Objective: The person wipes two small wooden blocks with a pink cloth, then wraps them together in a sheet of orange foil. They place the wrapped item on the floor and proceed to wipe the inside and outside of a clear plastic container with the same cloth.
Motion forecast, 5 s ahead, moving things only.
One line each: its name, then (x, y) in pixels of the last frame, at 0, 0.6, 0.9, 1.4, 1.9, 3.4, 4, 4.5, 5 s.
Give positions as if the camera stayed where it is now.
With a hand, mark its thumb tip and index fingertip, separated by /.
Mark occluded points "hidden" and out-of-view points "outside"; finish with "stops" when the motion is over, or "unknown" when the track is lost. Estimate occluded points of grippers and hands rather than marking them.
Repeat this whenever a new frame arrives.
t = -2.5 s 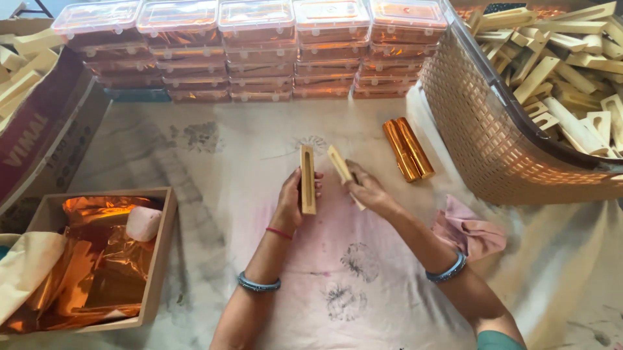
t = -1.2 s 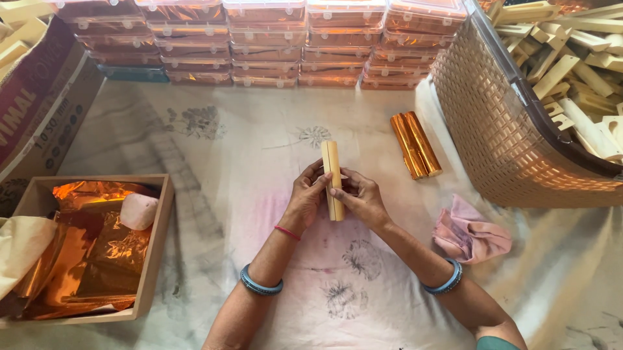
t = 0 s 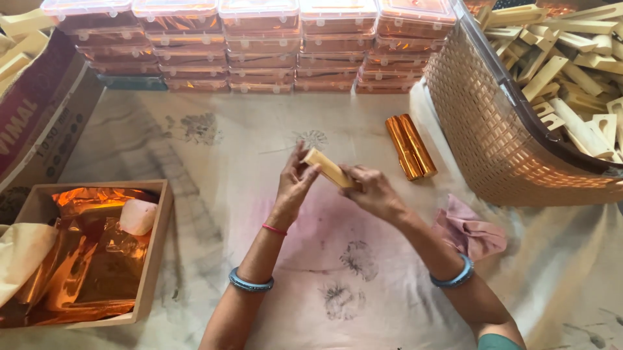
slotted wooden block: (327, 169) (351, 174) (350, 172) (356, 178) stops
flat wooden block: (329, 166) (352, 171) (351, 170) (357, 176) stops
orange foil sheet: (92, 258) (92, 258) (92, 258) (92, 258) (85, 266) (85, 248) (81, 270) (209, 235) (300, 169)
pale pink stone: (138, 217) (138, 217) (138, 217) (138, 217) (138, 217) (95, 188) (93, 222) stops
left hand: (319, 165)/(310, 144) (306, 170)/(299, 159) (307, 173)/(300, 159) (261, 193)/(254, 171) (122, 249)/(92, 221) (121, 256)/(126, 243) (100, 254)/(103, 244) (210, 179)/(217, 184) (279, 177)/(288, 176)
right hand: (338, 188)/(340, 160) (356, 193)/(361, 163) (351, 189)/(361, 151) (314, 233)/(299, 210) (310, 235)/(299, 213) (93, 212)/(91, 173) (105, 216)/(83, 190) (272, 208)/(279, 173) (309, 203)/(334, 164)

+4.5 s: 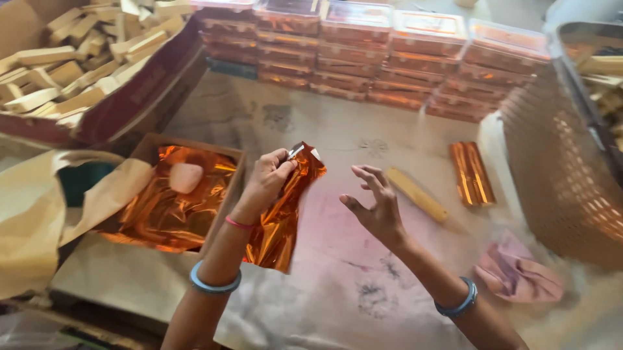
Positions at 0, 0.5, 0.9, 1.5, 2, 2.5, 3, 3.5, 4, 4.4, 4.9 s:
orange foil sheet: (284, 206) (371, 170) (370, 179) (373, 187) (384, 230) (399, 217) (395, 215) (389, 195) (367, 199) (342, 229) (367, 247)
left hand: (294, 161)/(297, 166) (349, 173)/(357, 175) (375, 188)/(377, 192) (336, 174)/(339, 167) (341, 182)/(365, 177) (338, 174)/(340, 179) (362, 187)/(351, 189) (351, 204)/(345, 190) (358, 195)/(353, 162) (345, 213)/(367, 164) (343, 236)/(338, 223)
right hand: (342, 198)/(354, 168) (373, 203)/(403, 173) (362, 217)/(388, 174) (403, 196)/(394, 178) (399, 194)/(393, 186) (409, 188)/(390, 184) (378, 214)/(388, 181) (398, 204)/(394, 181) (384, 217)/(382, 204) (369, 253)/(364, 238) (397, 210)/(391, 203)

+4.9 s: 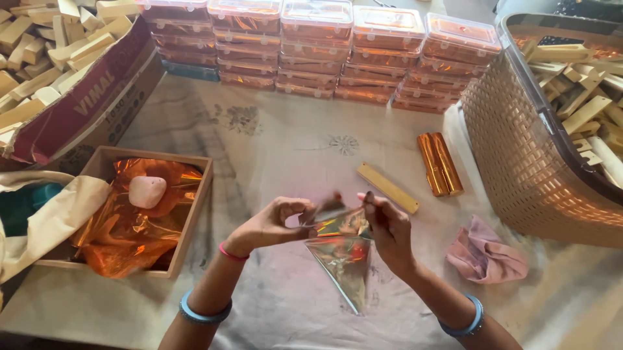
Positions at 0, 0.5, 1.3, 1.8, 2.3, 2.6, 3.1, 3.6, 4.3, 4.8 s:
slotted wooden block: (388, 190) (388, 190) (388, 190) (388, 190) (388, 190) (388, 190) (388, 190) (388, 190) (388, 190) (375, 182)
flat wooden block: (389, 188) (389, 188) (389, 188) (389, 188) (389, 188) (389, 188) (389, 188) (389, 188) (389, 188) (376, 180)
orange foil sheet: (341, 248) (348, 195) (335, 227) (337, 226) (344, 200) (343, 210) (339, 213) (341, 206) (333, 223) (332, 213)
left hand: (316, 239)/(309, 226) (319, 199)/(321, 203) (314, 205)/(308, 194) (314, 203)/(305, 191) (341, 193)/(347, 183) (342, 205)/(344, 191) (339, 182)/(335, 202) (337, 199)/(340, 189) (361, 225)/(356, 194) (361, 228)/(356, 195)
right hand: (368, 207)/(361, 200) (385, 190)/(379, 196) (361, 196)/(369, 197) (326, 222)/(326, 194) (331, 236)/(328, 210) (338, 232)/(331, 214) (336, 245)/(320, 230) (339, 250)/(322, 237) (353, 268)/(341, 259) (381, 197)/(385, 177)

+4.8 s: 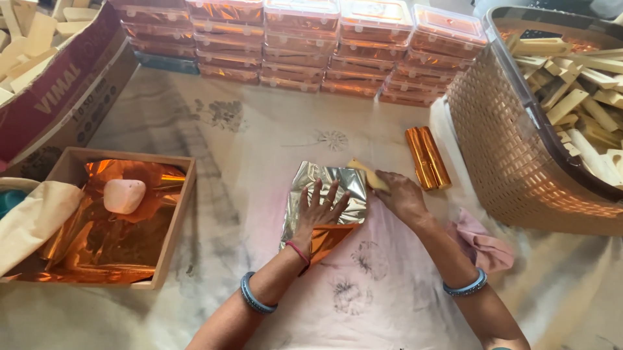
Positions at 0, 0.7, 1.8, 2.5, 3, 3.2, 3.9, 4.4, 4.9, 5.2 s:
slotted wooden block: (370, 177) (336, 183) (324, 190) (323, 194) (321, 195) (323, 195) (312, 191) hidden hidden hidden
flat wooden block: (371, 175) (337, 180) (324, 188) (323, 192) (321, 193) (323, 193) (312, 189) hidden hidden hidden
orange foil sheet: (324, 209) (322, 212) (315, 216) (316, 216) (318, 214) (320, 213) (330, 219) (336, 193) (331, 195) (330, 191)
left hand: (354, 224)/(349, 190) (354, 218)/(349, 191) (341, 266)/(343, 229) (338, 262)/(344, 230) (318, 260)/(334, 240) (321, 258)/(337, 252) (333, 208)/(346, 195) (323, 201)/(328, 193) stops
right hand: (374, 192)/(378, 171) (345, 197)/(346, 174) (330, 204)/(330, 180) (330, 207)/(328, 183) (331, 208)/(331, 188) (331, 208)/(330, 187) (332, 209)/(330, 191) (332, 210)/(331, 184) (350, 177)/(354, 161) (336, 179)/(340, 175)

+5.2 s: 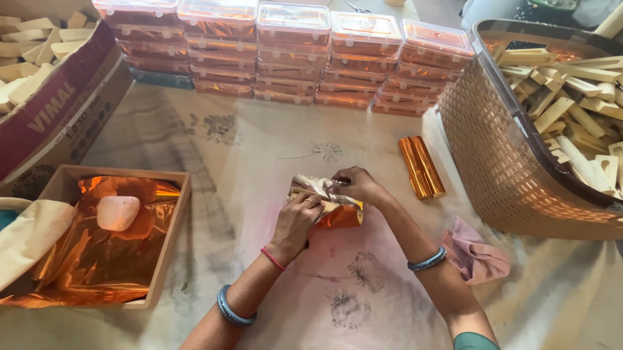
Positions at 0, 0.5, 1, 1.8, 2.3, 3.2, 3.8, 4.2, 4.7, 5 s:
orange foil sheet: (326, 202) (324, 216) (326, 232) (321, 230) (319, 224) (330, 239) (326, 218) (323, 230) (330, 203) (333, 207)
left hand: (319, 213)/(322, 207) (317, 217)/(321, 208) (329, 265)/(320, 264) (298, 230)/(301, 220) (307, 196)/(308, 194) (314, 219)/(317, 201) (315, 216)/(317, 197) (318, 268)/(319, 253) (338, 236)/(329, 233) (340, 249)/(338, 242)
right hand: (332, 190)/(336, 185) (334, 209)/(332, 202) (336, 225)/(328, 214) (335, 234)/(329, 220) (334, 234)/(328, 223) (373, 220)/(377, 215) (343, 219)/(343, 202) (346, 218)/(342, 198) (352, 196)/(349, 179) (351, 198)/(351, 184)

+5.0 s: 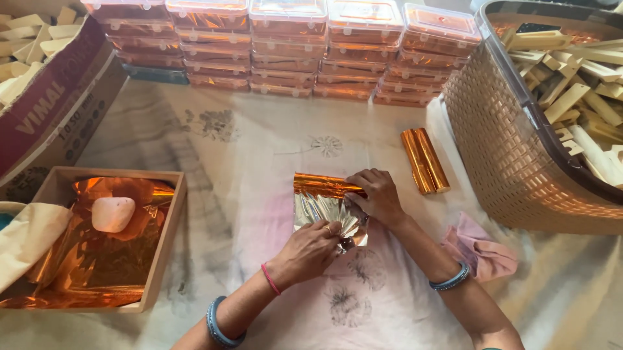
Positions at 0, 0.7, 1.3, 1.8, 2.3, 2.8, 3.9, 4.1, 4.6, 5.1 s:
left hand: (336, 249)/(335, 242) (334, 235)/(329, 232) (326, 232)/(337, 209) (335, 251)/(357, 231) (353, 276)/(360, 241) (354, 276)/(361, 240) (357, 282)/(364, 245) (358, 282)/(364, 244) (359, 277)/(363, 237) (359, 277)/(363, 237)
right hand: (348, 195)/(348, 182) (349, 196)/(350, 184) (350, 193)/(349, 181) (351, 197)/(350, 182) (347, 204)/(350, 190) (350, 202)/(348, 188) (349, 207)/(344, 190) (349, 209)/(343, 192) (350, 202)/(346, 189) (352, 201)/(348, 186)

